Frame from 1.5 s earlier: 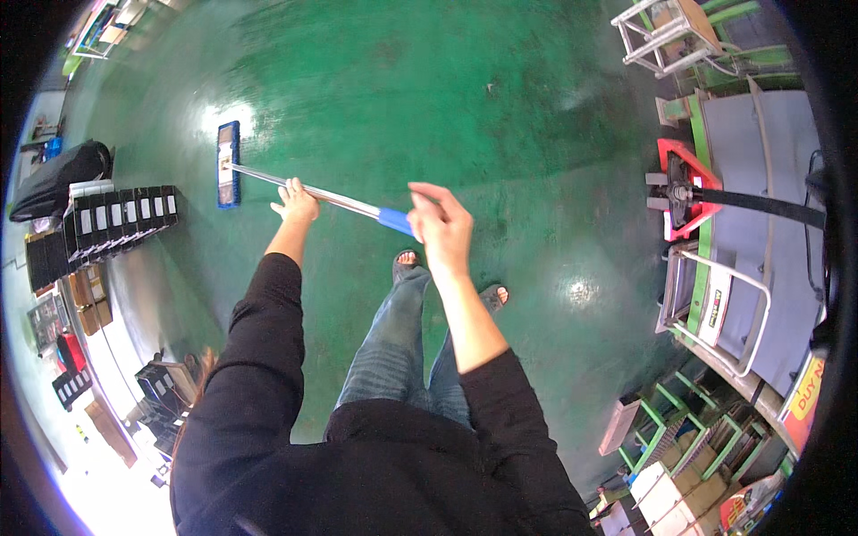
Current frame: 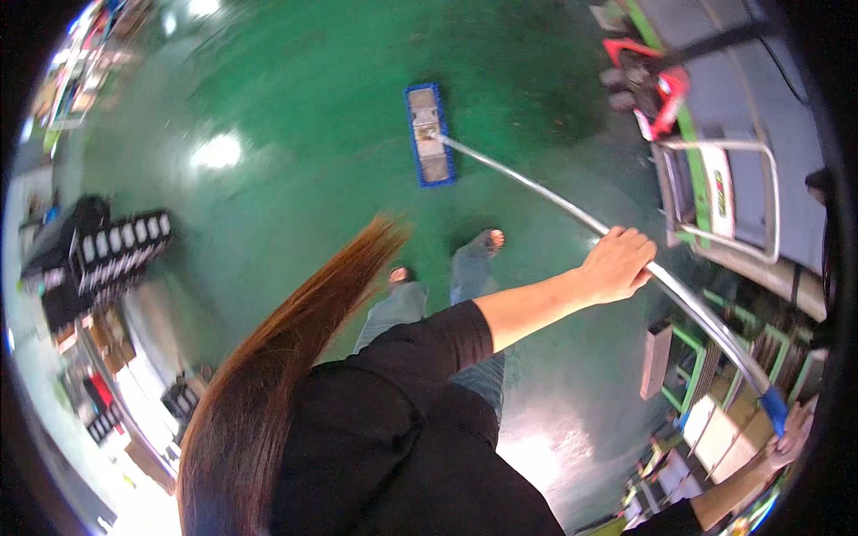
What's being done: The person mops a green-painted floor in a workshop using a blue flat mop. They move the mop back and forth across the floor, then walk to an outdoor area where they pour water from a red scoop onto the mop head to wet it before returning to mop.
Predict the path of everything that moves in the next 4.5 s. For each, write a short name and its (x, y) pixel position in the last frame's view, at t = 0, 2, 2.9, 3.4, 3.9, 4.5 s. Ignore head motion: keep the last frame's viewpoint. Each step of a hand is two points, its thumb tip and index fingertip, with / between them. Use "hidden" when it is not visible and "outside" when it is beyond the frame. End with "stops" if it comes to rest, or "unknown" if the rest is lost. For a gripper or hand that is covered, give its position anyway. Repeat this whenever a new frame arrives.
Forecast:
blue flat mop with metal handle: (570, 209) (576, 410) (531, 445) (675, 431) (624, 456) (406, 482)
left hand: (643, 273)/(643, 259) (607, 445)/(606, 438) (547, 441)/(562, 430) (670, 434)/(678, 431) (640, 485)/(641, 480) (424, 461)/(419, 459)
right hand: (791, 411)/(802, 399) outside/(704, 534) (636, 489)/(639, 488) (666, 529)/(668, 527) outside (489, 516)/(490, 503)

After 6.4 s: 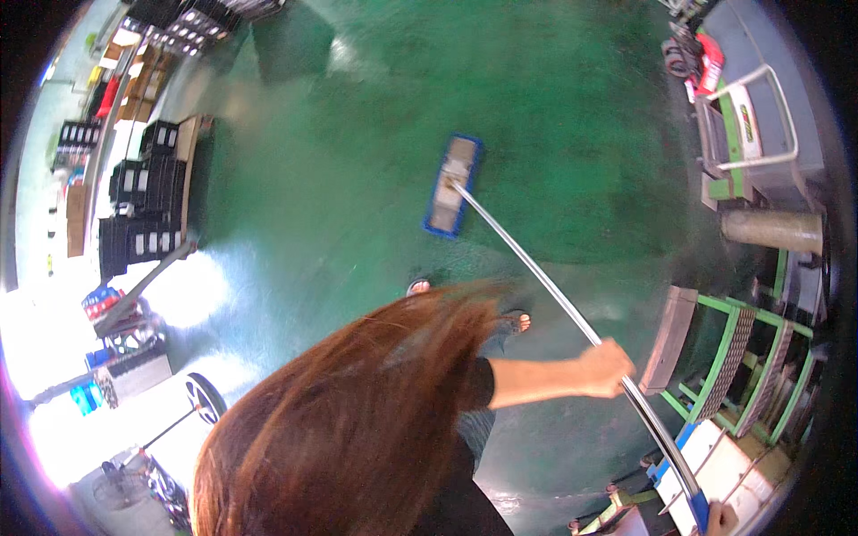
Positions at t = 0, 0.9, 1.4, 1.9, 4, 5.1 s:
blue flat mop with metal handle: (563, 303) (563, 408) (656, 462) (517, 472) (422, 515) (186, 336)
left hand: (611, 386)/(611, 377) (575, 444)/(583, 439) (648, 464)/(650, 456) (535, 513)/(538, 506) outside (215, 353)/(211, 347)
right hand: (706, 490)/(706, 485) outside outside outside outside (198, 415)/(204, 402)

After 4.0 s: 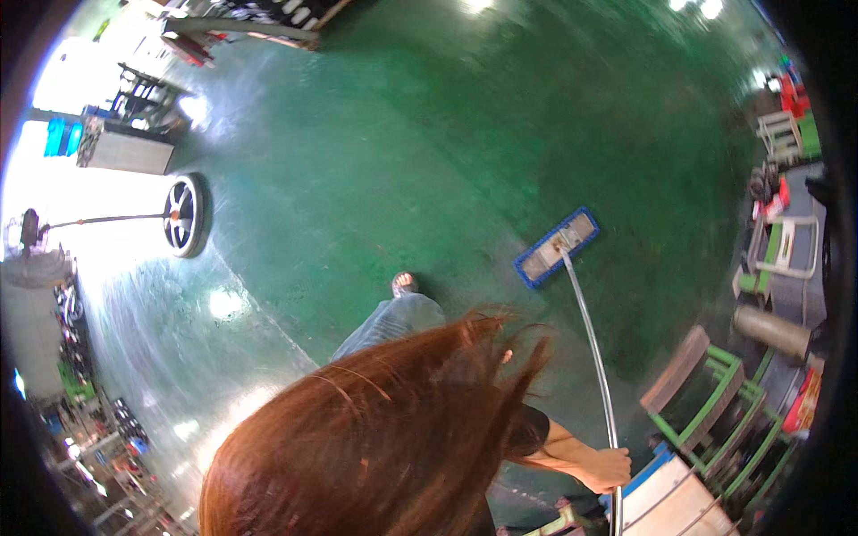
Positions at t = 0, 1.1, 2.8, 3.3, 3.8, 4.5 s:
blue flat mop with metal handle: (602, 381) (347, 49) (426, 322) (524, 473) (335, 375) (315, 354)
left hand: (610, 489)/(609, 482) (378, 84)/(380, 76) (431, 392)/(437, 392) (503, 508)/(505, 502) (361, 419)/(367, 417) (334, 312)/(326, 302)
right hand: outside (379, 78)/(396, 79) outside unknown

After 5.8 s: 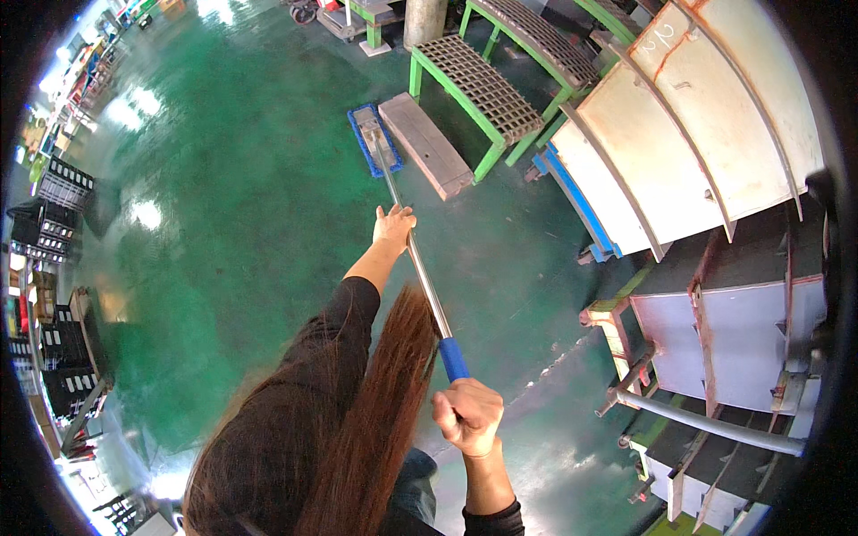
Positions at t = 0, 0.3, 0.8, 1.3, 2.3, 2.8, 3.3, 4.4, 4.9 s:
blue flat mop with metal handle: (406, 232) (460, 281) (554, 410) (387, 476) (407, 529) (595, 479) outside outside outside
left hand: (411, 237)/(411, 227) (464, 296)/(457, 286) (573, 403)/(561, 399) (442, 493)/(434, 487) (450, 522)/(457, 507) (603, 444)/(601, 439) outside outside outside
right hand: (438, 394)/(443, 406) (540, 472)/(535, 481) outside/(678, 530) unknown

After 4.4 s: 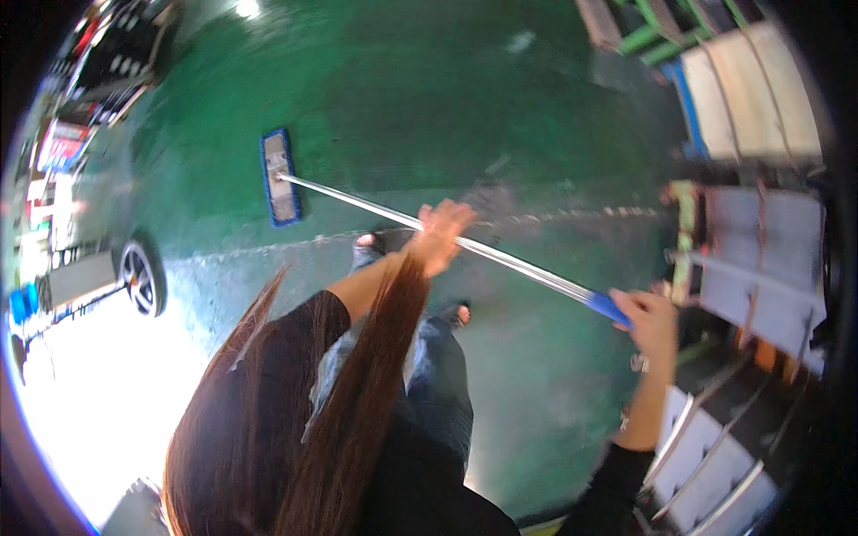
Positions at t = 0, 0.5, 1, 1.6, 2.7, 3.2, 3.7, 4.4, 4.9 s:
blue flat mop with metal handle: (416, 224) (698, 351) (612, 374) (186, 298) (571, 464) (458, 471) (203, 391) (437, 514) (508, 526)
left hand: (455, 244)/(467, 214) (686, 358)/(693, 353) (637, 433)/(641, 420) (210, 295)/(200, 281) (581, 445)/(587, 441) (474, 519)/(476, 512) (222, 377)/(212, 365) outside outside
right hand: (618, 300)/(621, 315) (720, 480)/(716, 483) unknown

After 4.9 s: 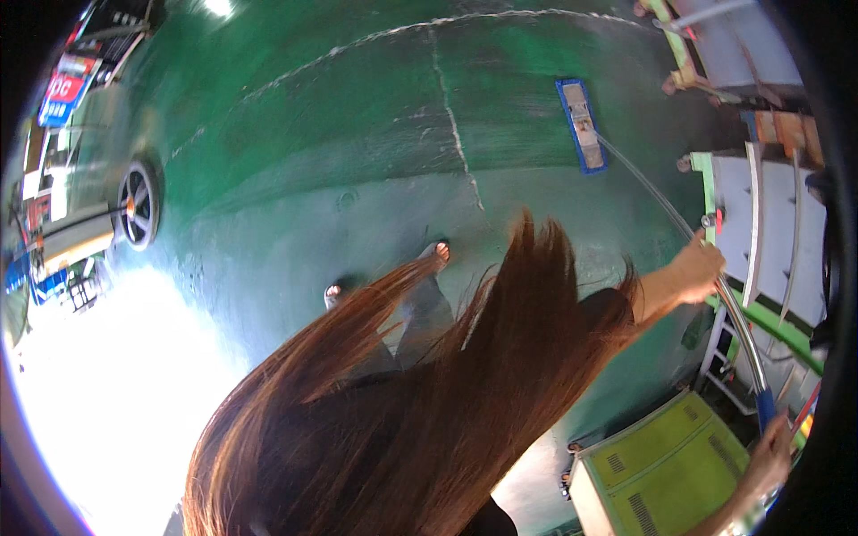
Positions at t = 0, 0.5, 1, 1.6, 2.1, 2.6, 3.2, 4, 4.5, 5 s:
blue flat mop with metal handle: (684, 228) (378, 277) (190, 331) (503, 402) (606, 428) (366, 401) (206, 377) (553, 497) (525, 500) (273, 453)
left hand: (712, 294)/(711, 276) (460, 347)/(455, 329) (224, 314)/(219, 311) (550, 425)/(566, 416) (624, 442)/(624, 434) (401, 460)/(396, 452) (235, 368)/(220, 353) (560, 502)/(569, 496) (533, 532)/(534, 529) (286, 439)/(284, 439)

